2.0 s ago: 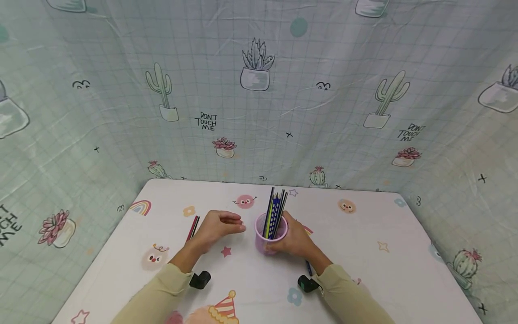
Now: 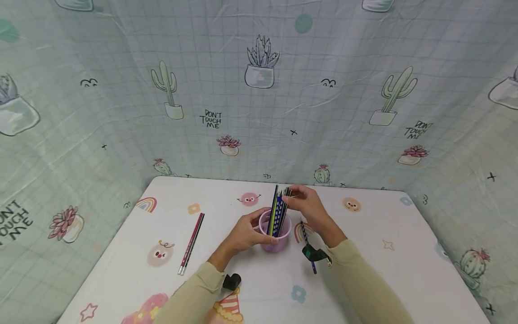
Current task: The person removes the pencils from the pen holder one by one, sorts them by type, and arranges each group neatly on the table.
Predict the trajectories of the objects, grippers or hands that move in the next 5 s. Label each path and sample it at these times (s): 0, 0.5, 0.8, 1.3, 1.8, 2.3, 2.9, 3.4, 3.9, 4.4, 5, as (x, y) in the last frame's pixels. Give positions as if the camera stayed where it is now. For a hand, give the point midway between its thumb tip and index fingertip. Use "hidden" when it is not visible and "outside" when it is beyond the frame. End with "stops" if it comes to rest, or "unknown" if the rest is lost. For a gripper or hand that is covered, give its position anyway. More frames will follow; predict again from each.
blue patterned pencil: hidden (280, 214) (282, 209) (284, 202) (291, 184) (311, 202) (315, 217) (316, 225) (316, 230) (315, 236) (314, 241)
right hand: (283, 195) (283, 195) (284, 188) (288, 174) (303, 154) (308, 167) (307, 182) (306, 190) (305, 196) (306, 204) (305, 209)

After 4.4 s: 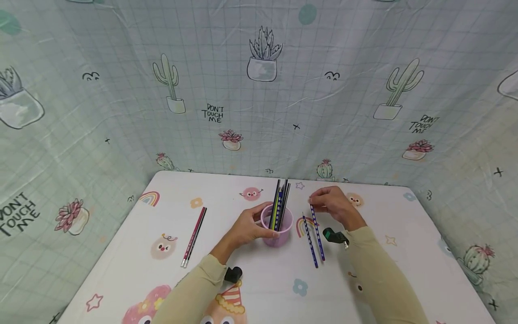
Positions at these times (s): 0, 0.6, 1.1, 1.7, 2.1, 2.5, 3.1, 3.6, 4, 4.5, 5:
blue patterned pencil: (317, 231) (316, 237) (314, 239) (313, 240) (313, 240) (313, 241) (313, 246) (313, 246) hidden hidden hidden
left hand: (275, 220) (275, 220) (275, 219) (275, 220) (275, 220) (276, 220) (276, 219) (276, 220) (277, 220) (273, 200) (274, 196)
right hand: (308, 199) (307, 205) (305, 210) (306, 213) (306, 213) (306, 212) (297, 211) (280, 223) (274, 225) stops

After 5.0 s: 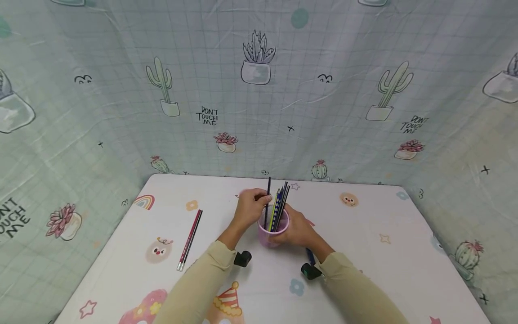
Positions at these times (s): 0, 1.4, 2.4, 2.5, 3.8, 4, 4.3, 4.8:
dark blue striped pencil with eraser: (267, 203) (246, 185) (209, 212) (206, 217) (194, 235) stops
left hand: (269, 197) (248, 174) (211, 200) (209, 205) (198, 227) stops

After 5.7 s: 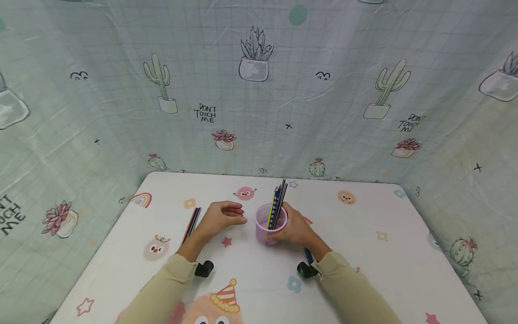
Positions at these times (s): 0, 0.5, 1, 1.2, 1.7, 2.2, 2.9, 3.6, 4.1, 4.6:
blue patterned pencil: hidden hidden hidden hidden hidden (276, 208) (277, 198) (294, 179) (304, 187) (310, 197)
left hand: (242, 215) (264, 216) (271, 219) stops
right hand: (268, 225) (268, 222) (268, 225) (269, 223) (276, 197) (274, 194) (279, 179) (295, 157) (300, 163) (303, 172)

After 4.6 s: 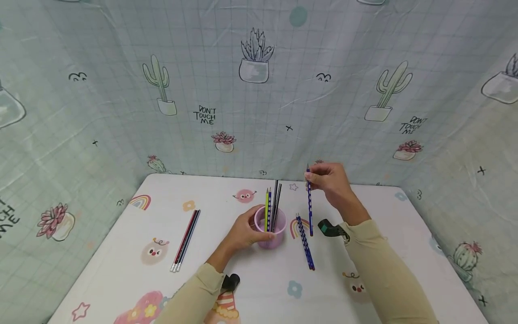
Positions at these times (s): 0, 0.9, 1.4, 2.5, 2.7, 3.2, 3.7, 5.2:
blue patterned pencil: (310, 200) (311, 214) (312, 222) (311, 236) (311, 238) stops
right hand: (303, 175) (303, 189) (303, 199) (301, 215) (301, 216) (300, 217) stops

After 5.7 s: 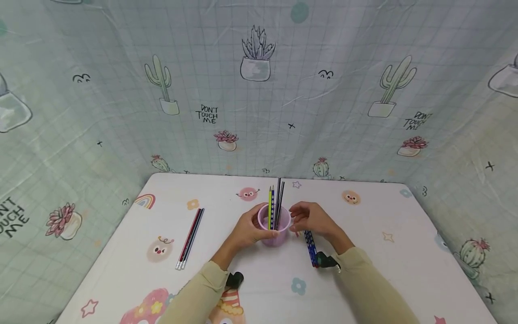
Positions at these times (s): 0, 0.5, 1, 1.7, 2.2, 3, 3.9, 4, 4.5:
black striped pencil with eraser: (277, 202) (277, 202) (277, 202) (277, 202) (276, 201) (261, 181) (213, 201) (209, 206) (198, 224)
left hand: (274, 220) (274, 220) (274, 219) (277, 185) (277, 181) (259, 155) (217, 173) (214, 177) (205, 195)
right hand: (288, 221) (271, 225) stops

